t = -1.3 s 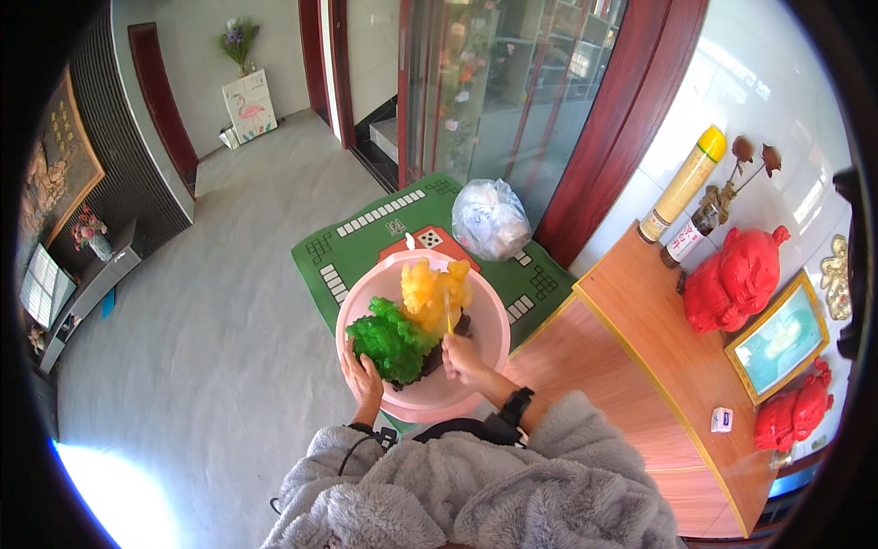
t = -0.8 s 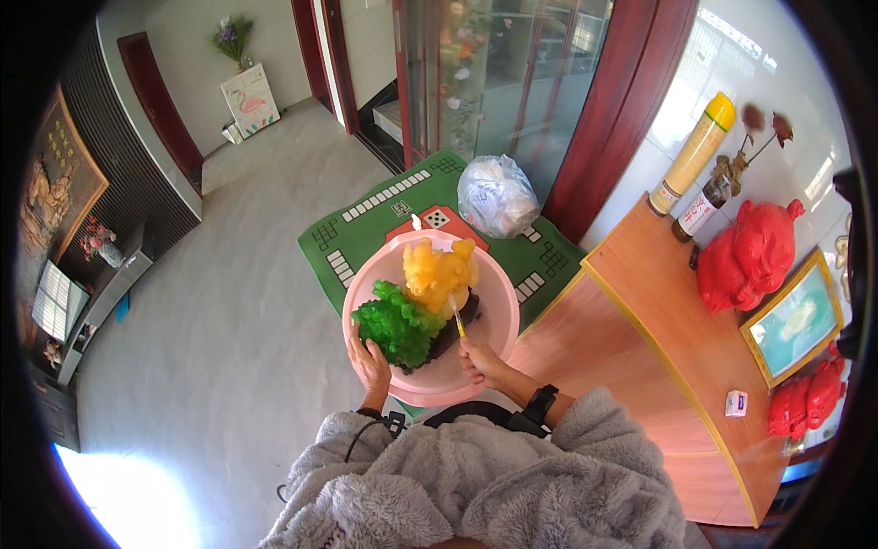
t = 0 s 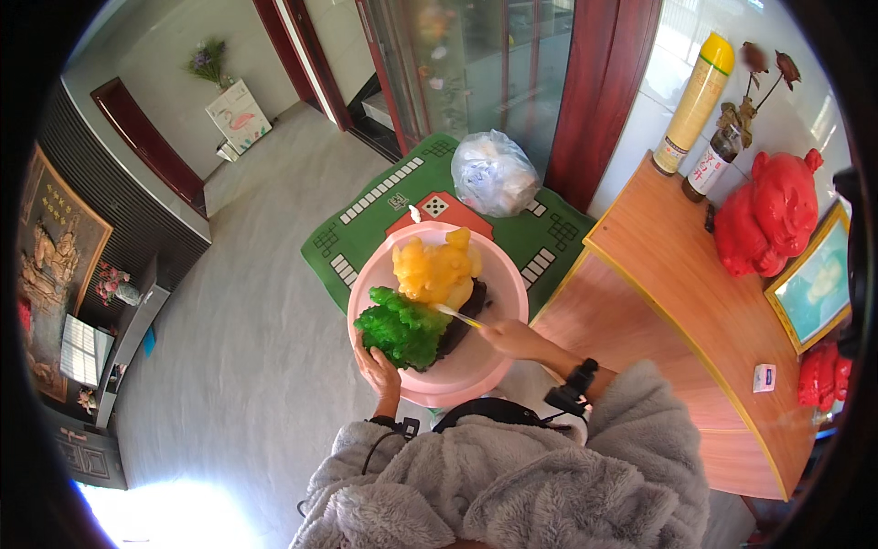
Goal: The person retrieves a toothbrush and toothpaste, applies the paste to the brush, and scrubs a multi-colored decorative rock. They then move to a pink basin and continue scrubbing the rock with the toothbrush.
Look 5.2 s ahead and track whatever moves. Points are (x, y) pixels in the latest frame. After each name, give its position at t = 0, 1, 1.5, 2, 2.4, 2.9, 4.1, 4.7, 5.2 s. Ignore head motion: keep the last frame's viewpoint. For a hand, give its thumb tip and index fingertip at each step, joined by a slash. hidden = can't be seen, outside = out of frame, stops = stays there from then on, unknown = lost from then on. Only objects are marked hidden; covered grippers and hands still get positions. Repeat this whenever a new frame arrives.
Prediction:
right hand: (472, 329)/(487, 345) (482, 330)/(497, 342) (467, 331)/(477, 354) (464, 333)/(466, 358) (470, 338)/(475, 357) (467, 327)/(470, 350) (462, 328)/(464, 352) (460, 341)/(466, 354) (464, 321)/(464, 331)

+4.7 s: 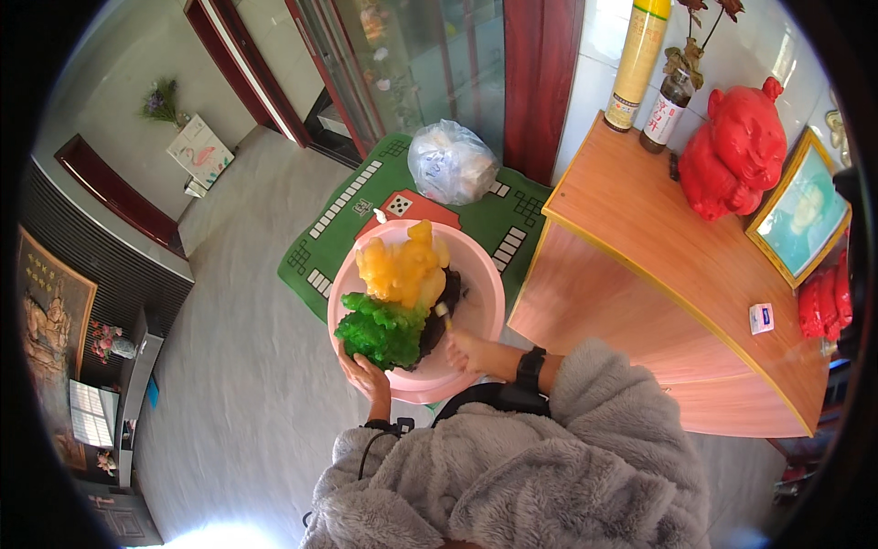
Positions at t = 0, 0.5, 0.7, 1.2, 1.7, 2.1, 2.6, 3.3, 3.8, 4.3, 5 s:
yellow toothbrush: (449, 324) (445, 301) (455, 300) (439, 326) (437, 339) (435, 332) (443, 337) (406, 310) (420, 300) (454, 278) (442, 215)
left hand: (356, 354)/(341, 339) (356, 354)/(341, 339) (356, 354)/(341, 340) (356, 353)/(340, 338) (358, 354)/(342, 339) (358, 353)/(342, 338) (359, 353)/(342, 338) (361, 353)/(343, 339) (364, 351)/(339, 341) (366, 350)/(340, 341) (406, 356)/(334, 342)
right hand: (443, 333)/(450, 345) (444, 313)/(445, 323) (444, 314)/(447, 324) (438, 329)/(446, 340) (427, 352)/(441, 363) (435, 340)/(441, 355) (440, 346)/(446, 362) (426, 319)/(441, 331) (445, 309)/(463, 314) (461, 289)/(489, 290) (426, 217)/(417, 229)

